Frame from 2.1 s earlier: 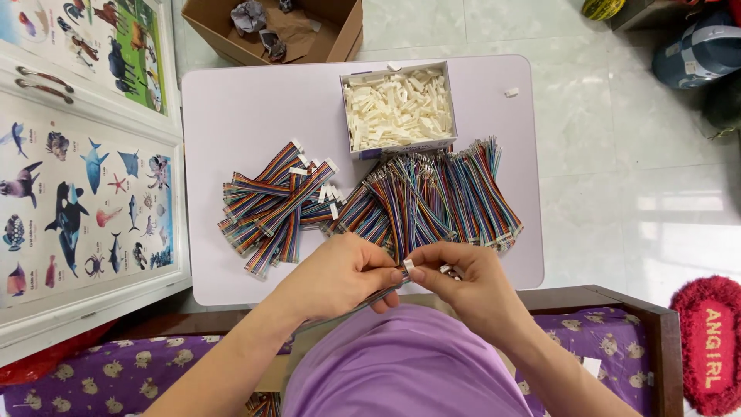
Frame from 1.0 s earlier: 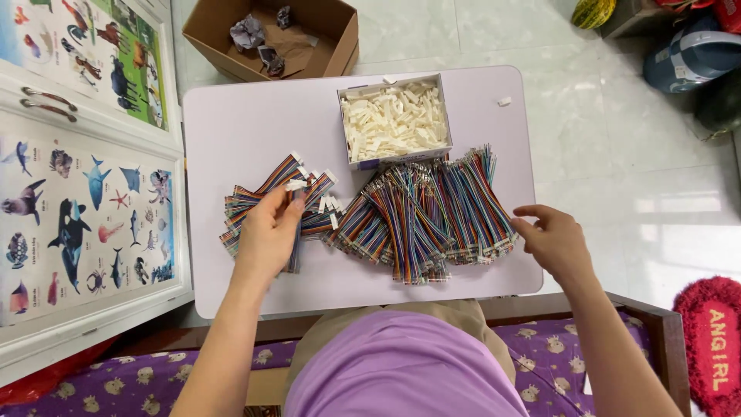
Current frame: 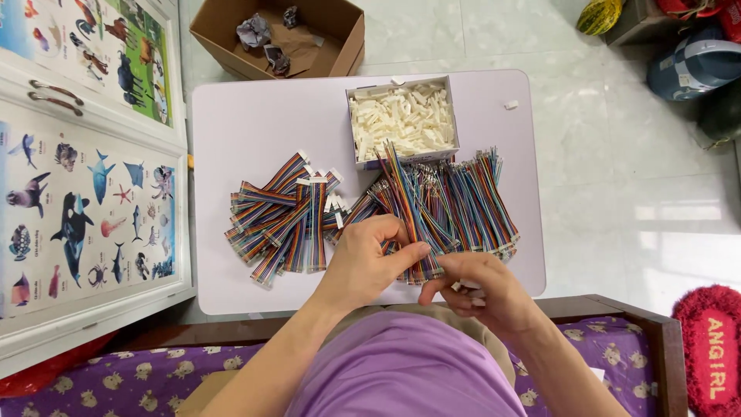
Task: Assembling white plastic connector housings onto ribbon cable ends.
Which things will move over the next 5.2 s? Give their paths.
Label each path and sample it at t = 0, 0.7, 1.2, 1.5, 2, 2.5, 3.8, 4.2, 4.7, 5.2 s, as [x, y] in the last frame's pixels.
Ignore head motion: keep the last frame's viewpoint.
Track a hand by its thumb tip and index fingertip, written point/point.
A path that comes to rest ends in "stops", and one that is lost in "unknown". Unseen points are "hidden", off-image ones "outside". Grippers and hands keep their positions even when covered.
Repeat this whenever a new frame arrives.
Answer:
rainbow ribbon cable: [408, 211] [398, 248] [398, 300] [390, 294] [377, 307] [371, 312] [357, 308] [357, 307] [360, 306] [375, 301]
white connector housing: hidden hidden hidden hidden hidden [421, 261] [423, 277] stops
handful of white connector housings: [470, 293] hidden hidden hidden [431, 254] [456, 277] hidden hidden [461, 272] [460, 269]
left hand: [424, 249]/[415, 252] [385, 196]/[405, 196] [430, 259]/[441, 261] [427, 249]/[440, 258] [412, 279]/[421, 284] [406, 282]/[414, 290] [408, 288]/[408, 304] [411, 288]/[408, 300] stops
right hand: [443, 264]/[431, 279] [430, 295]/[423, 307] [437, 229]/[426, 246] [439, 226]/[429, 238] [429, 251]/[414, 242] [441, 245]/[418, 245] [436, 278]/[423, 274] [431, 275]/[421, 274] stops

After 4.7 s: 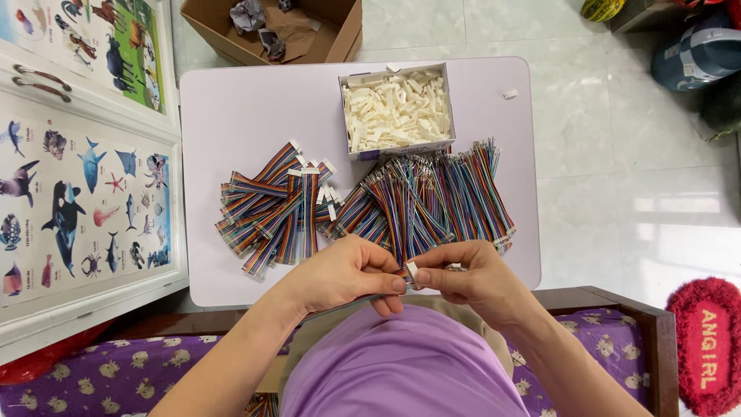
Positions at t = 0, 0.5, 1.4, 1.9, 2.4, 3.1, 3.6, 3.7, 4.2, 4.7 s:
rainbow ribbon cable: [351, 302] [366, 297] [380, 271] [381, 261] [287, 217] [301, 224] stops
rainbow ribbon cable: hidden hidden hidden hidden [490, 203] [436, 229] [411, 205] [409, 203] [392, 273] [392, 288]
white connector housing: [412, 271] [412, 270] [406, 263] [402, 252] [300, 188] [333, 188] stops
handful of white connector housings: [455, 268] [453, 265] [442, 262] [437, 257] hidden hidden [463, 269] [461, 271] hidden hidden
left hand: [402, 283]/[402, 292] [406, 286]/[404, 295] [399, 275]/[393, 292] [393, 266]/[383, 274] [307, 205]/[305, 197] [432, 246]/[451, 242] [427, 263]/[442, 256] [424, 254]/[436, 254] [411, 228]/[424, 228] [417, 250]/[428, 255]
right hand: [421, 275]/[413, 270] [419, 274]/[413, 271] [410, 268]/[406, 264] [404, 262]/[400, 258] [498, 218]/[496, 226] [459, 261]/[463, 268] [434, 265]/[432, 278] [428, 268]/[436, 288] [450, 240]/[428, 246] [431, 218]/[416, 236]

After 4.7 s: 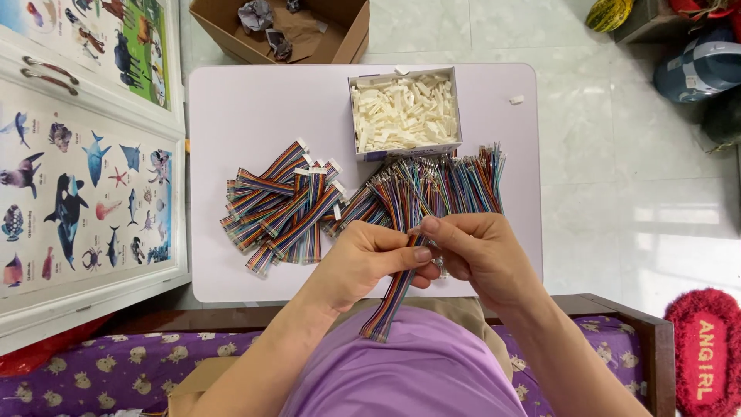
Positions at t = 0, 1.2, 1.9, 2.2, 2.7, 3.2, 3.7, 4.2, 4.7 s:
rainbow ribbon cable: [394, 290] [381, 273] [378, 291] [373, 296] [366, 305] [369, 301] [360, 305] [359, 301] [358, 299]
white connector housing: hidden [448, 240] [431, 243] [424, 244] [426, 273] [413, 274] [425, 271] stops
handful of white connector housings: hidden [460, 258] [457, 254] [461, 279] hidden hidden hidden hidden hidden
left hand: [420, 252]/[431, 257] [404, 239]/[416, 244] [408, 257]/[418, 260] [406, 263]/[418, 266] [407, 286]/[414, 290] [412, 294]/[419, 297] [409, 283]/[412, 295] [410, 282]/[411, 292] [410, 281]/[407, 291]
right hand: [434, 220]/[418, 238] [462, 219]/[430, 209] [432, 240]/[411, 239] [440, 249]/[417, 238] [436, 277]/[420, 269] [426, 279]/[414, 272] [438, 273]/[423, 264] stops

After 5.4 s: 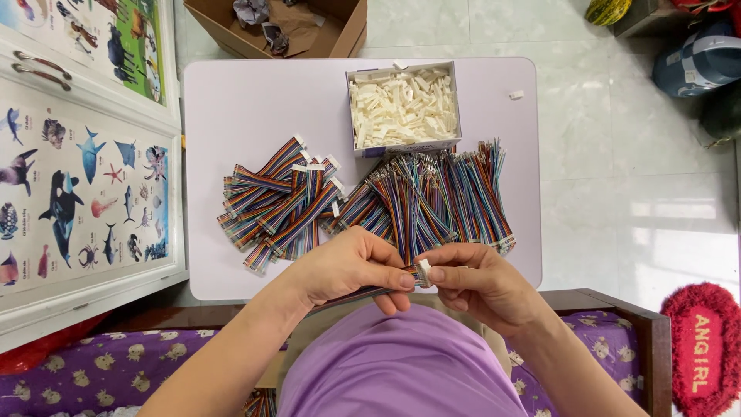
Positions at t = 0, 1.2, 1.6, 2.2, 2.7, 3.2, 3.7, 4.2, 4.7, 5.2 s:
rainbow ribbon cable: [357, 295] [361, 298] [374, 288] [387, 255] [302, 204] [303, 211] stops
rainbow ribbon cable: hidden hidden hidden hidden [494, 204] [423, 214] [415, 196] [387, 232] [381, 289] [383, 291]
white connector housing: [424, 270] [414, 260] [415, 264] [408, 242] [292, 159] [282, 173] stops
handful of white connector housings: hidden [458, 265] [454, 270] [450, 251] hidden hidden hidden hidden hidden hidden
left hand: [409, 280]/[408, 288] [407, 271]/[413, 278] [408, 276]/[402, 289] [400, 256]/[391, 269] [342, 200]/[328, 170] [432, 242]/[448, 244] [425, 256]/[442, 251] [386, 198]/[403, 198] [413, 249]/[423, 253] [418, 246]/[427, 256]
right hand: [437, 272]/[424, 263] [420, 267]/[415, 261] [417, 270]/[414, 264] [414, 249]/[408, 245] [500, 235]/[515, 237] [450, 260]/[441, 273] [432, 260]/[427, 276] [412, 286]/[401, 289] [439, 212]/[409, 237] [423, 221]/[410, 231]

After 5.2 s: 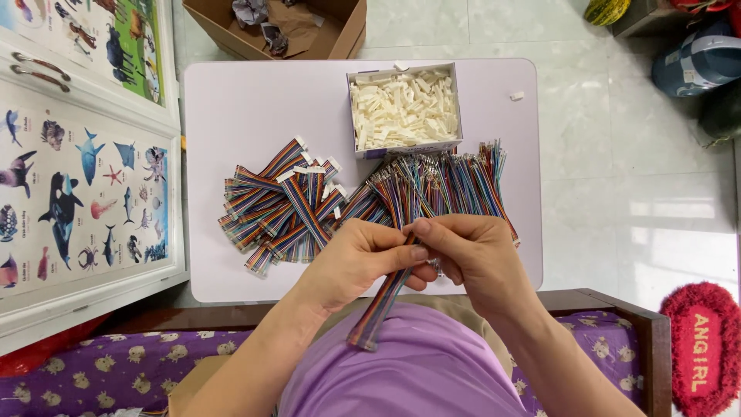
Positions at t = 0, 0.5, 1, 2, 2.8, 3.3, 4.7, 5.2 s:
rainbow ribbon cable: [386, 293] [364, 281] [365, 304] [341, 299] [347, 293] [381, 258] [310, 213] [310, 213]
rainbow ribbon cable: hidden hidden hidden hidden hidden hidden [422, 203] [382, 266]
white connector housing: hidden [425, 239] [409, 258] [416, 271] [417, 269] [409, 248] [309, 165] [309, 165]
handful of white connector housings: hidden [439, 261] [424, 254] hidden hidden hidden hidden hidden
left hand: [420, 249]/[430, 258] [395, 240]/[405, 246] [407, 277]/[414, 282] [395, 282]/[395, 293] [404, 279]/[398, 293] [398, 258]/[396, 267] [428, 260]/[440, 259] [397, 211]/[412, 210]
right hand: [425, 223]/[412, 233] [435, 234]/[414, 222] [425, 260]/[412, 243] [431, 270]/[418, 265] [432, 264]/[417, 262] [412, 253]/[405, 251] [432, 266]/[428, 287] [421, 263]/[404, 269]

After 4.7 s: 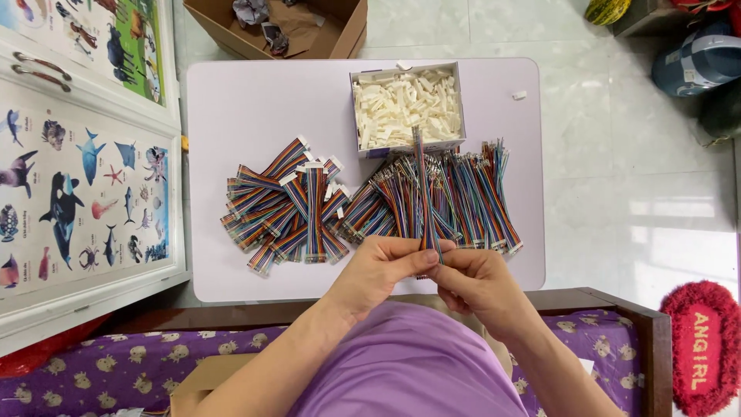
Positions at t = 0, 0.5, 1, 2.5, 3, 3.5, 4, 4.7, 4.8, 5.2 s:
rainbow ribbon cable: [425, 203] [386, 265] [389, 291] [373, 303] [355, 297] [352, 296] [352, 296] [357, 301] [367, 299] [359, 286]
white connector housing: hidden hidden hidden [419, 260] [426, 270] [422, 267] [420, 270] [411, 274] [410, 273] [415, 256]
left hand: [432, 259]/[444, 258] [401, 210]/[416, 209] [423, 247]/[431, 252] [414, 275]/[422, 279] [407, 280]/[405, 293] [409, 280]/[405, 293] [407, 284]/[403, 294] [400, 283]/[397, 299] [403, 286]/[398, 303] [406, 262]/[405, 277]
right hand: [435, 265]/[432, 286] [424, 262]/[407, 268] [445, 203]/[445, 249] [426, 263]/[411, 253] [439, 269]/[422, 263] [434, 265]/[420, 259] [430, 273]/[418, 265] [414, 278]/[411, 276] [414, 279]/[412, 277] [419, 261]/[417, 261]

